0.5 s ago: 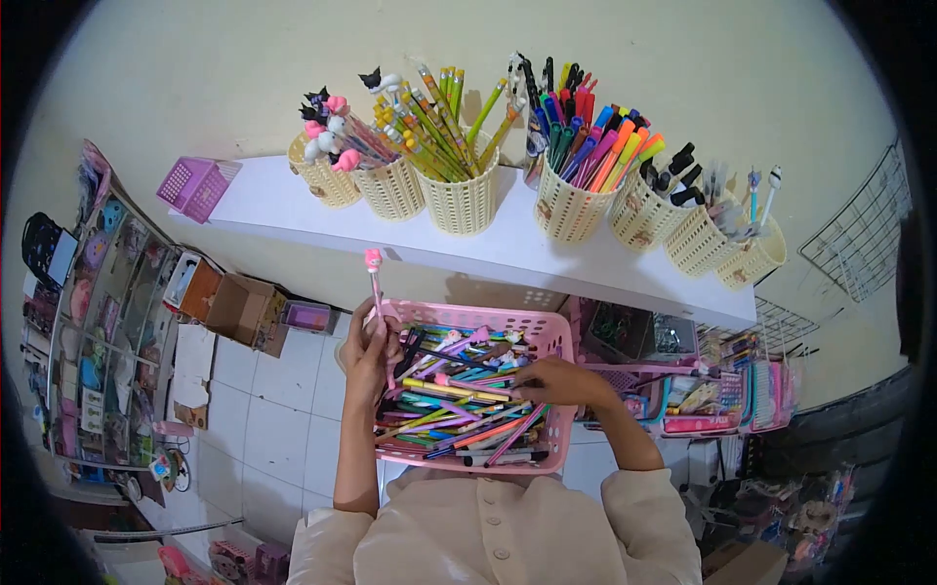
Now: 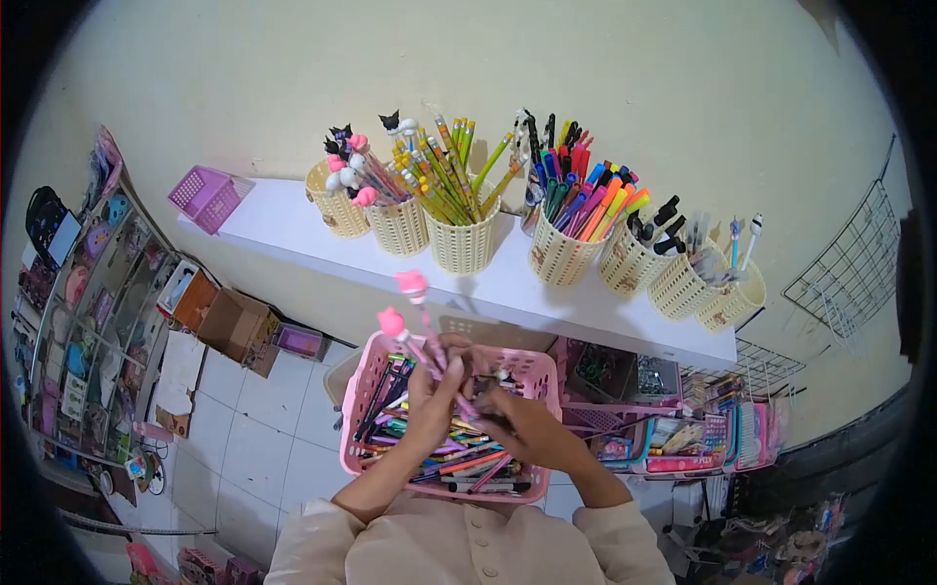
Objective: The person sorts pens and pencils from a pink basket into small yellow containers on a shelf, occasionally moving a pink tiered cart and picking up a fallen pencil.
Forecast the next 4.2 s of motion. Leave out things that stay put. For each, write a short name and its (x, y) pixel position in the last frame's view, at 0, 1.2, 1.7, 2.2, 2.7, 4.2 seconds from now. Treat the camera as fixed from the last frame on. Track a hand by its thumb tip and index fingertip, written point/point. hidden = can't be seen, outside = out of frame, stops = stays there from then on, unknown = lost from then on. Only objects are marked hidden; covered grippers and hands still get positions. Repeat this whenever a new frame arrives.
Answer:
pens with pink character toppers: (427, 348) (378, 128) (386, 131) (381, 146) stops
left hand: (449, 357)/(459, 348) (380, 194)/(332, 156) (396, 193)/(319, 153) (418, 376)/(416, 367) (438, 389)/(431, 377) (438, 333)/(436, 331)
right hand: (484, 427)/(485, 408) (367, 97)/(386, 82) (377, 100)/(380, 75) (367, 79)/(378, 58) (542, 362)/(535, 347) (497, 406)/(476, 383)

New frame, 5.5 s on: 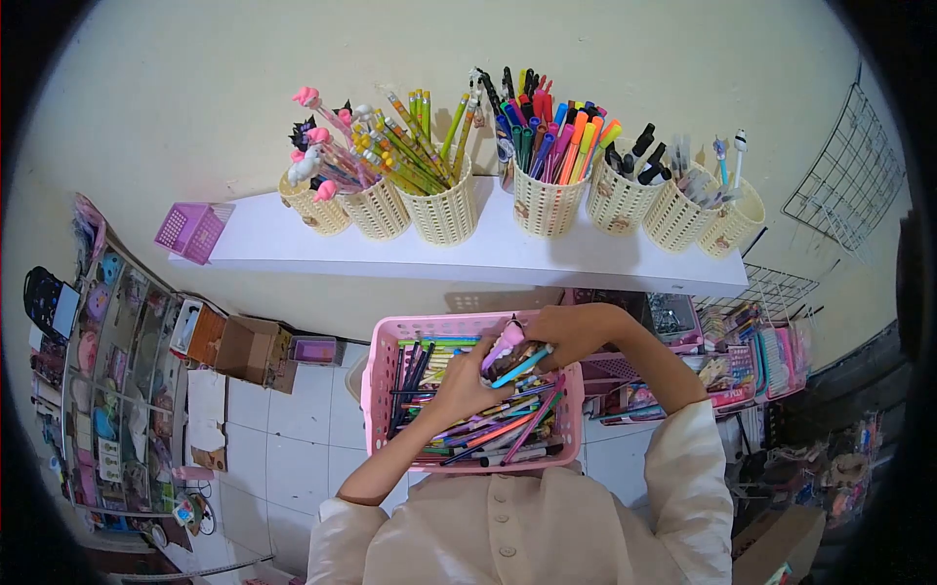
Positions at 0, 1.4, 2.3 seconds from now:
bunch of colorful novelty pens: (498, 360) (481, 293) (629, 313)
left hand: (511, 387)/(496, 333) (478, 264)/(492, 259) (654, 326)/(655, 310)
right hand: (548, 374)/(528, 360) (564, 362)/(522, 336) (606, 370)/(609, 328)

